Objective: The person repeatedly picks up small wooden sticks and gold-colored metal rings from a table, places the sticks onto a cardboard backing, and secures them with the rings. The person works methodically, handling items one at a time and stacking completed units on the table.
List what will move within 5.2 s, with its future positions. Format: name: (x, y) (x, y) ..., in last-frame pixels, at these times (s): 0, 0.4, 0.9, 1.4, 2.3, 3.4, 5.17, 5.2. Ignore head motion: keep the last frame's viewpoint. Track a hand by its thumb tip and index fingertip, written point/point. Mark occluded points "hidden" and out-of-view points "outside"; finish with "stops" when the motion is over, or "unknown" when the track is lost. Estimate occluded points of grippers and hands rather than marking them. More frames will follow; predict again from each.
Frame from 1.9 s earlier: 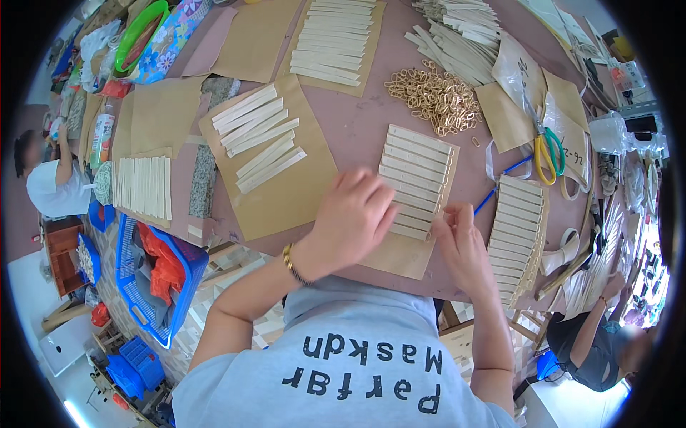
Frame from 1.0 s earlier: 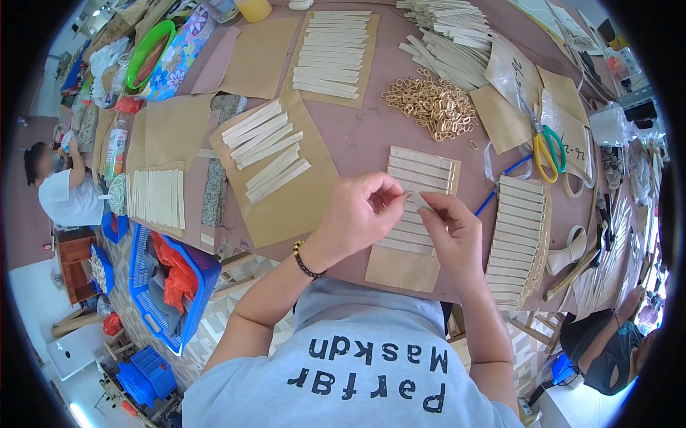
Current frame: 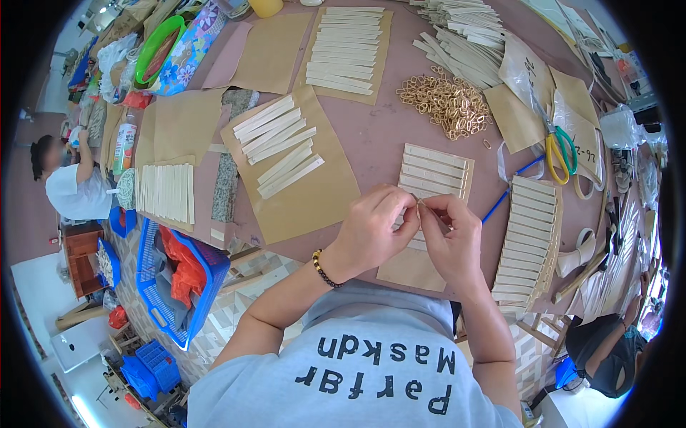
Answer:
cream flat strip: (427, 208) (425, 208) (426, 215) (424, 215) (407, 254) (413, 254) hidden hidden
gold metal ring: (418, 202) (416, 200) (410, 212) (411, 213) hidden (437, 260) hidden hidden
left hand: (412, 211)/(409, 207) (409, 211)/(408, 209) (400, 217)/(401, 198) (403, 219)/(397, 201) (381, 277)/(385, 266) (377, 279)/(389, 261) (324, 233)/(319, 213) (326, 233)/(321, 212)
right hand: (424, 211)/(428, 206) (422, 212)/(425, 205) (423, 219)/(422, 208) (425, 221)/(425, 211) (415, 255)/(414, 255) (440, 261)/(447, 260) (349, 228)/(346, 218) (351, 229)/(350, 219)

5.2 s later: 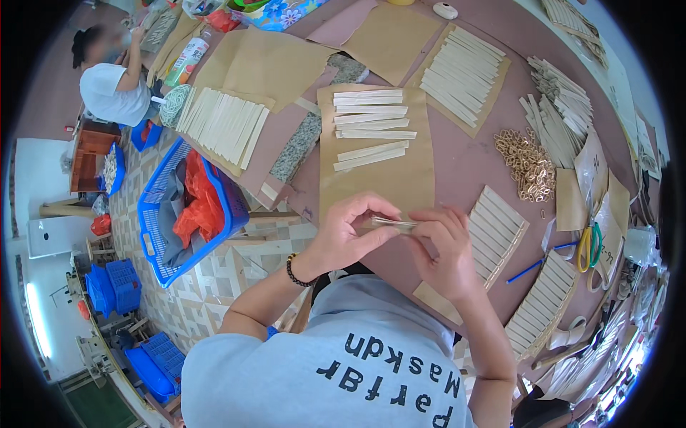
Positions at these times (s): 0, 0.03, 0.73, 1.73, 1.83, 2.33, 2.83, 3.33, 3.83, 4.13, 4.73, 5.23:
cream flat strip: (392, 223) (396, 224) (426, 236) (437, 245) (431, 239) (447, 261) (497, 238) (509, 256) (495, 231) (489, 234) stops
cream flat strip: (392, 220) (396, 222) (451, 226) (459, 242) (465, 234) (471, 247) (511, 249) (520, 264) (506, 243) (497, 246) stops
cream flat strip: (392, 225) (396, 226) (449, 222) (481, 242) (511, 240) (491, 257) hidden hidden hidden hidden hidden hidden
gold metal ring: hidden hidden hidden hidden hidden hidden hidden (507, 187) (487, 211) (487, 218) (486, 225) (486, 228)
left hand: (390, 235)/(395, 215) (393, 236)/(398, 215) (421, 230)/(433, 208) (440, 238)/(440, 234) (433, 229)/(433, 225) (457, 248)/(456, 244) (498, 231)/(507, 214) (507, 184)/(502, 180) (483, 211)/(481, 206) (479, 221)/(482, 214) (480, 226)/(482, 223) (476, 232)/(482, 230)
right hand: (415, 240)/(420, 231) (416, 242)/(422, 233) (463, 240)/(461, 235) (484, 251)/(486, 247) (524, 244)/(521, 240) (470, 250)/(476, 245) (497, 251)/(497, 245) (513, 255)/(508, 248) (495, 241)/(499, 240) (488, 247)/(494, 245) stops

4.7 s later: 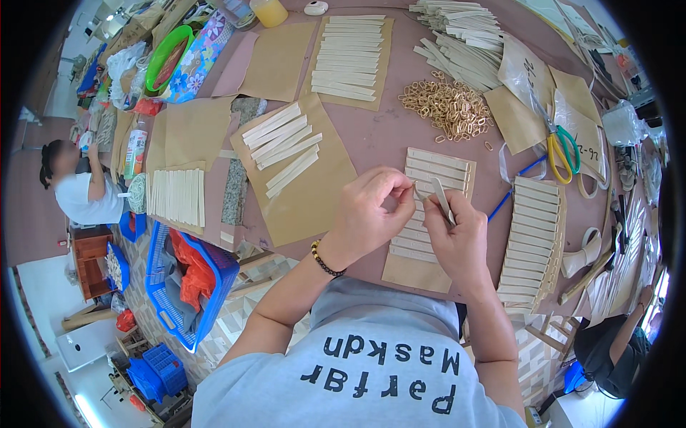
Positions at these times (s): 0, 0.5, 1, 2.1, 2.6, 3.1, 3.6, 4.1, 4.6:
cream flat strip: (423, 199) (426, 196) (427, 199) (419, 218) (431, 207) (437, 194) (442, 197) (482, 200) (440, 239)
cream flat strip: (443, 200) (443, 199) (440, 201) (432, 212) (495, 191) (464, 203) (467, 203) (502, 207) (466, 233)
cream flat strip: hidden hidden hidden hidden hidden (471, 222) (472, 218) (507, 221) (480, 242)
gold metal ring: (415, 186) (418, 189) (419, 192) (407, 217) hidden hidden hidden hidden hidden
left hand: (408, 191)/(406, 186) (409, 197)/(410, 194) (410, 201)/(410, 197) (402, 227)/(402, 213) (397, 213)/(388, 197) (399, 210)/(405, 199) (412, 216)/(423, 217) (427, 232)/(434, 203) (421, 214)/(428, 186)
right hand: (430, 204)/(434, 204) (430, 202)/(433, 200) (427, 203)/(432, 201) (422, 225)/(425, 211) (477, 188)/(468, 192) (449, 200)/(446, 199) (448, 198)/(447, 202) (486, 203)/(487, 205) (453, 245)/(453, 245)

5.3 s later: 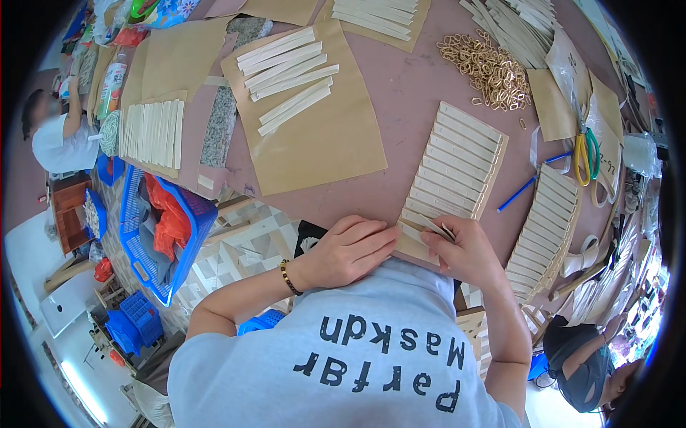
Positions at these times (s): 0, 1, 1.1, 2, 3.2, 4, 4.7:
cream flat strip: (419, 229) (425, 234) (425, 233) (434, 238) stops
cream flat strip: (441, 229) (463, 230) (463, 230) (484, 190) (463, 186) (452, 198) (454, 198)
gold metal ring: hidden hidden hidden (473, 114) (456, 175) (442, 192) (443, 190)
left hand: (378, 257)/(391, 244) (375, 257)/(389, 241) (375, 257)/(390, 240) (470, 113)/(464, 108) (445, 187)/(450, 182) (432, 194)/(433, 180) (436, 198)/(434, 182)
right hand: (426, 236)/(429, 240) (449, 244)/(459, 235) (449, 243)/(460, 236) (486, 198)/(480, 192) (457, 190)/(458, 179) (455, 202)/(456, 191) (455, 202)/(452, 192)

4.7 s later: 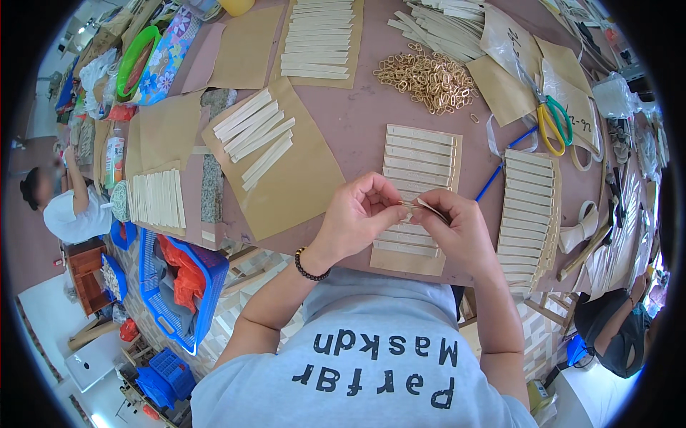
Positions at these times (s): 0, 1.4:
cream flat strip: (420, 209) (465, 228)
cream flat strip: (433, 210) (457, 199)
left hand: (402, 213)/(397, 199) (399, 257)/(404, 236)
right hand: (421, 212)/(419, 204) (441, 217)/(434, 220)

